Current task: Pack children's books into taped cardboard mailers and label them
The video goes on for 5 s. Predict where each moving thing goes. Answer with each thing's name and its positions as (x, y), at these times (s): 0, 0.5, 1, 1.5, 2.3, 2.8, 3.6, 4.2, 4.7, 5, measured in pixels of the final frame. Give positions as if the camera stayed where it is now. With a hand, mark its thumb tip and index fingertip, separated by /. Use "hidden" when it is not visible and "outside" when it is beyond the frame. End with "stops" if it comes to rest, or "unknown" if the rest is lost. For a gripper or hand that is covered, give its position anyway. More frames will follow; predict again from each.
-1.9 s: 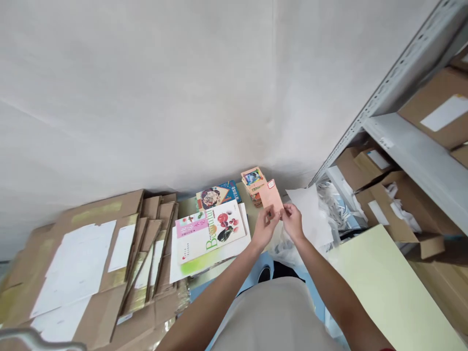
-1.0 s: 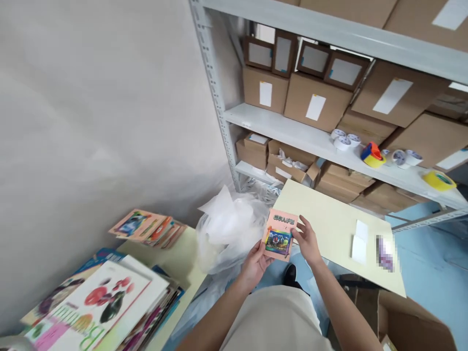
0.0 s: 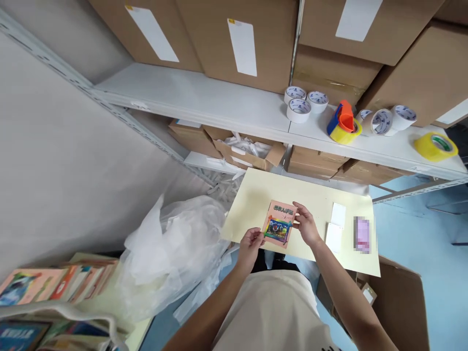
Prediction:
small pink children's book: (279, 224) (269, 224) (261, 224) (261, 231) (262, 241) (260, 229) (280, 220) (252, 206) (252, 190) (252, 190)
left hand: (264, 233)/(260, 233) (256, 229)/(260, 228) (245, 232)/(251, 226) (241, 243)/(248, 234) (248, 241)/(252, 237) (247, 234)/(254, 227) (267, 238)/(266, 224) (247, 220)/(246, 214) (246, 206)/(245, 195) (247, 209)/(245, 195)
right hand: (295, 216)/(292, 204) (281, 213)/(280, 211) (279, 213)/(282, 201) (283, 219)/(281, 207) (261, 221)/(262, 216) (273, 241)/(272, 223) (291, 228)/(289, 223) (261, 216)/(260, 211) (258, 205)/(260, 196) (257, 205)/(260, 194)

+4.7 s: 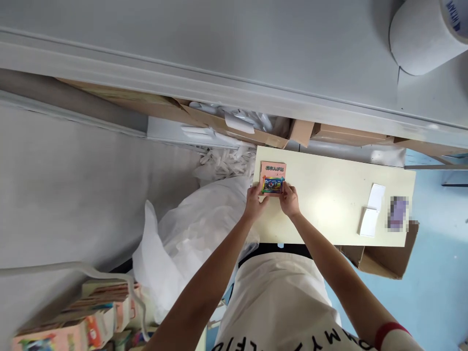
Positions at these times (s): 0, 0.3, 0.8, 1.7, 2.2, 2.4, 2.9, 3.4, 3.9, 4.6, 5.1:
orange and blue tape dispenser: outside outside outside outside (364, 197) (343, 205) (341, 201) (354, 204) stops
white foam wrapping sheet: (151, 249) (151, 249) (151, 249) (151, 249) (151, 249) (151, 249) (151, 249) (151, 249) (151, 249) (183, 256) (181, 318)
left hand: (267, 197)/(262, 182) (269, 199)/(261, 181) (268, 197)/(256, 182) outside (385, 220)/(368, 200) (356, 213)/(348, 204) (350, 209)/(341, 201) (323, 246)/(313, 234) (220, 327)/(216, 310) (212, 312)/(199, 298) outside
right hand: (282, 194)/(281, 180) (281, 194)/(282, 178) (282, 201)/(286, 181) outside (390, 217)/(388, 202) (363, 217)/(359, 207) (357, 213)/(356, 202) (356, 226)/(362, 210) (272, 281)/(259, 274) (165, 305)/(165, 292) outside

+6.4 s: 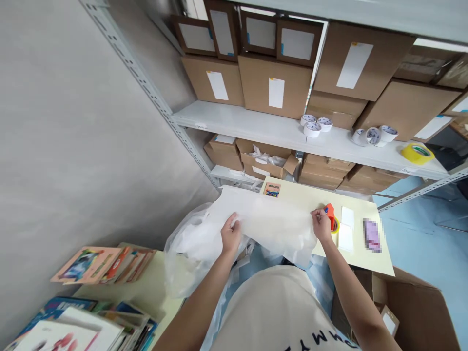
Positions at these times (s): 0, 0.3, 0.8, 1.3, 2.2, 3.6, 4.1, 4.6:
small pink children's book: (272, 190) (272, 190) (272, 190) (272, 190) (272, 192) (307, 231) (311, 232) (305, 221)
white foam wrapping sheet: (267, 222) (272, 216) (278, 221) (280, 224) (275, 222) (274, 225) (278, 227) (279, 216)
left hand: (237, 221)/(235, 214) (255, 226)/(247, 221) (271, 234)/(253, 224) (274, 234)/(268, 217) (266, 198)/(267, 197) (300, 244)/(301, 230) (312, 246)/(311, 235) unknown
right hand: (313, 212)/(312, 215) (312, 214)/(306, 212) (300, 223)/(300, 210) (299, 244)/(300, 222) (274, 196)/(279, 195) (310, 239)/(315, 232) (316, 239)/(317, 239) (300, 235)/(301, 227)

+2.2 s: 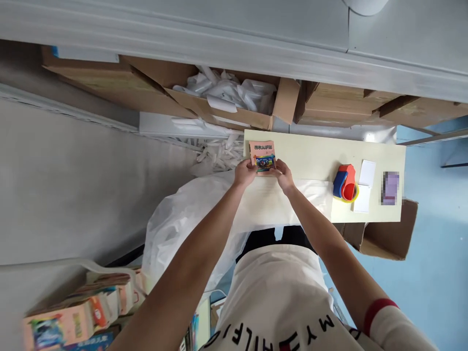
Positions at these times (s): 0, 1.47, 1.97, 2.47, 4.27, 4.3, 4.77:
small pink children's book: (263, 157) (316, 198) (323, 203) (318, 196) (303, 197) (303, 197) (312, 198)
white foam wrapping sheet: (278, 203) (276, 198) (283, 202) (282, 191) (294, 197) (294, 197) (303, 195)
left hand: (256, 167)/(256, 165) (309, 214)/(309, 197) (324, 218)/(320, 202) unknown
right hand: (269, 168)/(274, 159) (319, 205)/(323, 194) (329, 211)/(330, 210) (311, 212)/(311, 201) (298, 208)/(304, 196) (300, 208)/(305, 197) (311, 209)/(311, 200)

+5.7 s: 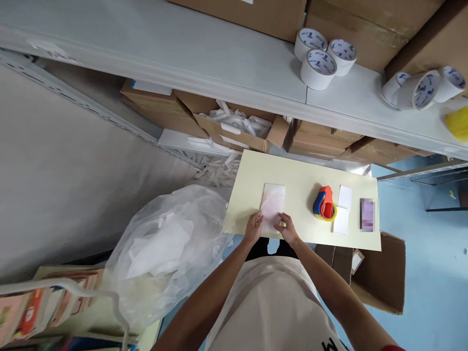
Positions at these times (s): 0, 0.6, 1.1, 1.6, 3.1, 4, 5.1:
small pink children's book: (272, 208) (253, 173) stops
white foam wrapping sheet: (272, 210) (253, 174) stops
left hand: (263, 214)/(261, 212) (247, 186)/(244, 181) (261, 227)/(255, 221) (248, 292)/(244, 282) outside unknown
right hand: (274, 223)/(277, 214) (256, 195)/(259, 182) (278, 227)/(277, 216) (260, 269)/(258, 261) outside unknown

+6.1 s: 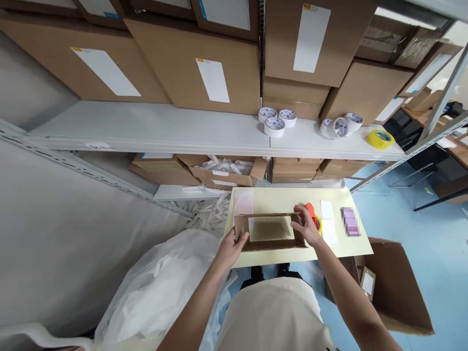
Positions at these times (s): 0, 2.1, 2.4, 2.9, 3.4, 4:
orange and blue tape dispenser: (313, 216) (313, 216) (313, 216) (312, 216) (304, 219) (288, 224)
left hand: (246, 232)/(244, 229) (258, 243)/(247, 225) (275, 245)/(274, 228) (280, 246)/(274, 227) (280, 247)/(270, 226) (275, 240)/(275, 229)
right hand: (290, 222)/(293, 207) (289, 244)/(292, 226) (289, 244)/(297, 220) (308, 226)/(309, 218) unknown

